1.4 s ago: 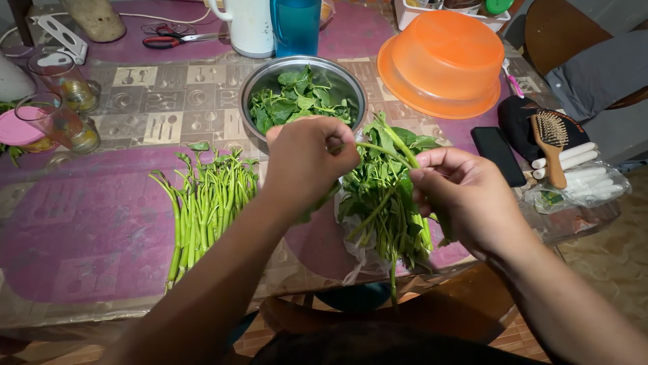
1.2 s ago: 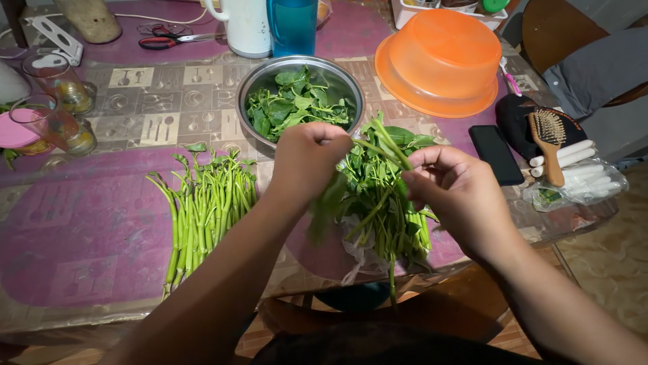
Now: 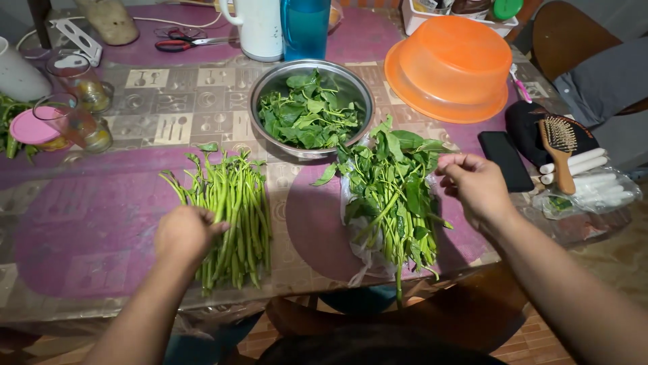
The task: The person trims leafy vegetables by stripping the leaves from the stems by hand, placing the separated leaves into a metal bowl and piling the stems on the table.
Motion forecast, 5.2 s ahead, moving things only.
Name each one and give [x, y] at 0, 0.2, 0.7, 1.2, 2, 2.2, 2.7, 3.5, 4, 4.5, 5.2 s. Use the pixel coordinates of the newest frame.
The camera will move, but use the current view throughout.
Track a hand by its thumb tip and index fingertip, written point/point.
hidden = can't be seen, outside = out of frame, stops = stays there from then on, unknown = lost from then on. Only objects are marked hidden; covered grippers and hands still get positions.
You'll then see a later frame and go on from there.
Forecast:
leafy green stalk: [425, 206] [425, 206] [426, 206] [437, 182] [458, 144] [441, 138] [439, 125] [448, 125] [454, 116] [419, 141] [185, 191]
left hand: [229, 227]/[211, 227] [226, 232]/[206, 225] [285, 195]/[276, 193] [338, 212]/[335, 208] [346, 168]/[346, 172] [321, 85]/[342, 101] [355, 126]/[359, 126] [313, 119]/[315, 133] [262, 38]/[258, 29] [380, 133]/[384, 133] [210, 217]/[193, 234]
right hand: [444, 163]/[440, 163] [432, 156]/[431, 156] [449, 210]/[448, 204] [457, 203]/[450, 201] [470, 170]/[450, 170] [457, 160]/[444, 162] [453, 147]/[444, 152] [459, 151]/[445, 149] [463, 139]/[446, 142] [429, 155]/[414, 157] [386, 206]/[382, 205]

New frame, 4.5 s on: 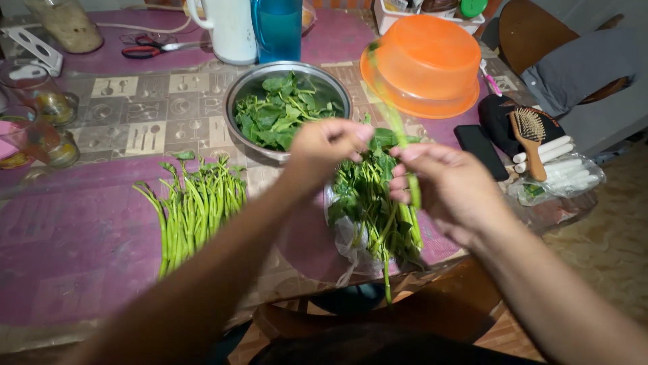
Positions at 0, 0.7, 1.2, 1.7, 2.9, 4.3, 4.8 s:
leafy green stalk: [401, 140] [172, 199] [174, 212] hidden hidden hidden hidden
leafy green stalk: hidden hidden [398, 207] [408, 158] [397, 136] [433, 108] [428, 112]
left hand: [364, 133]/[368, 133] [199, 224]/[182, 242] [190, 229]/[171, 236] [333, 130]/[332, 124] [337, 104]/[335, 97] [378, 115]/[376, 108] [372, 119]/[367, 114]
right hand: [411, 153]/[397, 156] [373, 205]/[370, 204] [395, 196]/[405, 203] [410, 165]/[420, 164] [416, 150]/[410, 137] [438, 122]/[434, 112] [432, 129]/[430, 117]

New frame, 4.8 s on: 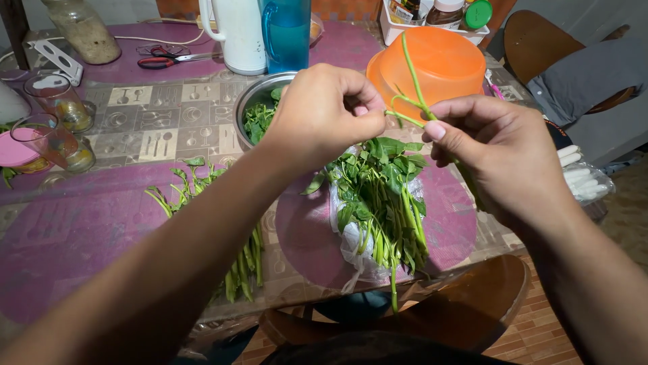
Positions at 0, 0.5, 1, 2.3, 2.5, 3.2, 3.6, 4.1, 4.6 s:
leafy green stalk: [429, 115] [438, 147] [359, 171] hidden hidden hidden hidden hidden hidden
branched leafy green stalks: hidden hidden hidden [483, 115] [483, 119] [459, 117] [493, 108] [460, 172] [485, 160]
left hand: [374, 122]/[369, 117] [307, 90]/[291, 52] [353, 206]/[354, 200] [283, 162]/[283, 158] [315, 165]/[316, 161] [335, 148]/[324, 120] [348, 163]/[344, 143] [392, 184]/[385, 181] [431, 199]/[400, 200]
right hand: [433, 131]/[431, 119] [436, 137]/[433, 132] [391, 168]/[387, 162] [491, 139]/[496, 127] [485, 139]/[485, 123] [473, 129]/[473, 133] [496, 127]/[497, 131] [464, 175]/[468, 180] [492, 162]/[486, 166]

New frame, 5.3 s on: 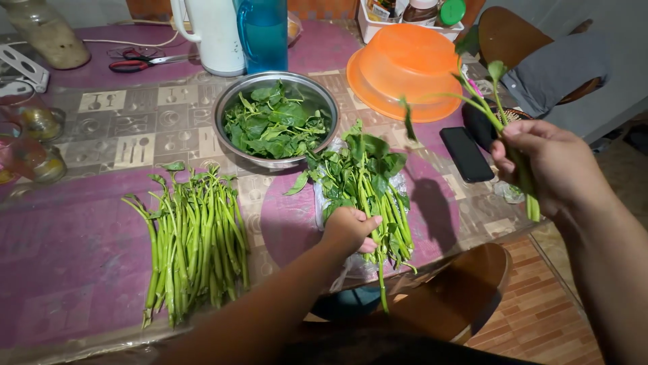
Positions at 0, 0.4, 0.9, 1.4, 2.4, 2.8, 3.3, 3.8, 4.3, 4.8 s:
branched leafy green stalks: [501, 130] [454, 132] [398, 166] [393, 170] [411, 147] [409, 134] [406, 146] [407, 143] [251, 189] [181, 225]
left hand: [379, 218]/[369, 222] [304, 136]/[311, 133] [311, 148]/[316, 149] [314, 150]/[317, 148] [304, 35]/[311, 39] [328, 97]/[322, 88] [348, 88]/[345, 46] [264, 91]/[304, 97] [270, 203]/[284, 201] [205, 238]/[173, 236]
right hand: [511, 134]/[509, 135] [470, 138]/[465, 143] [410, 169]/[404, 180] [404, 178]/[397, 182] [416, 154]/[415, 150] [412, 149]/[416, 134] [401, 158]/[408, 138] [417, 156]/[416, 143] [326, 260]/[309, 223] [398, 209]/[407, 204]

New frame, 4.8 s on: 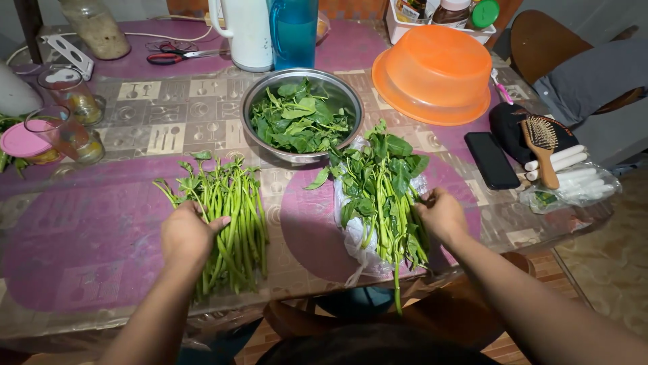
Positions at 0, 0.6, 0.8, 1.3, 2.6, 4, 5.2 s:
leafy green stalk: [415, 200] [416, 204] [433, 175] [488, 97] [473, 87] [464, 83] [448, 95]
left hand: [229, 222]/[199, 218] [246, 191]/[234, 180] [261, 196]/[256, 182] [276, 194]/[274, 185] [358, 89]/[360, 79] [312, 35]/[307, 33] [365, 78]/[365, 75]
right hand: [418, 206]/[427, 202] [421, 217]/[427, 207] [445, 187]/[448, 188] [506, 111]/[510, 97] [505, 124]/[494, 114] [495, 120]/[487, 105] [471, 122]/[465, 112]

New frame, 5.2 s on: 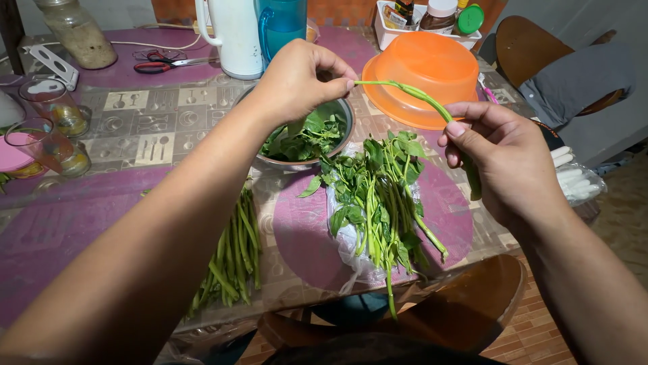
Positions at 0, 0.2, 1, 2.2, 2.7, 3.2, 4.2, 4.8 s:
leafy green stalk: [430, 100] [423, 110] [323, 181] [204, 214] hidden hidden hidden hidden
long leafy green stalk: [419, 220] [419, 220] [419, 220] [498, 125] [390, 134] [389, 145] [392, 135] [392, 139]
left hand: [349, 84]/[349, 81] [341, 77]/[342, 75] [331, 199]/[336, 204] [215, 220]/[193, 224] [294, 121]/[294, 114] [325, 119]/[322, 115] [329, 73]/[328, 60] [328, 115]/[334, 106]
right hand: [453, 126]/[446, 116] [442, 131]/[436, 119] [345, 214]/[336, 203] [498, 144]/[489, 147] [428, 187]/[409, 181] [423, 191]/[405, 184] [428, 181]/[415, 170] [426, 180]/[412, 171]

